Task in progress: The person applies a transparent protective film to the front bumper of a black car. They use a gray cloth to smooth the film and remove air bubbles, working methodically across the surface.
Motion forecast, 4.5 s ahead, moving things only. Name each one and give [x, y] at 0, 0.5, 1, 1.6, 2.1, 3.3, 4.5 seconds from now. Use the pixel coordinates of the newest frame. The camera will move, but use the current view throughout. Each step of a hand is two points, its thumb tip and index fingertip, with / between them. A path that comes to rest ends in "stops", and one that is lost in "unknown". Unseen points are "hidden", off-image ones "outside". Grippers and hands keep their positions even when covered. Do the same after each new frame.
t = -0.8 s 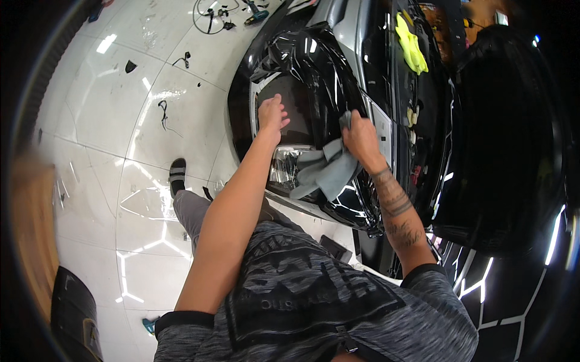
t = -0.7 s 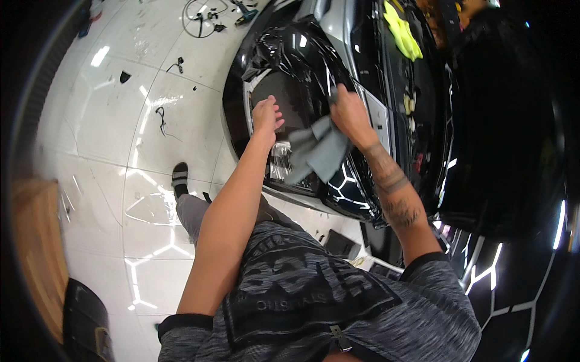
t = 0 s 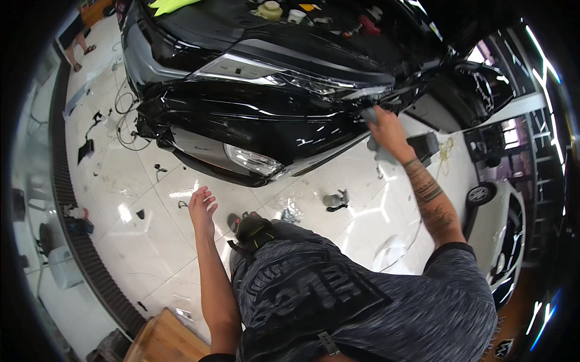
gray cloth: [379, 140] [316, 150] [286, 125] [260, 125] [252, 131] [196, 20] [239, 35]
silver utility knife: [328, 343] [328, 343] [328, 343] [328, 343] [328, 343] hidden [326, 168]
left hand: [201, 189]/[206, 187] [185, 194]/[189, 195] [138, 166]/[141, 170] [115, 173]/[118, 176] [96, 140]/[98, 142] [225, 5]/outside [361, 97]/[358, 105]
right hand: [367, 122]/[364, 110] [337, 132]/[336, 118] [249, 141]/[245, 114] [222, 134]/[222, 110] [289, 139]/[292, 117] [72, 289]/[80, 279] [326, 181]/[334, 172]

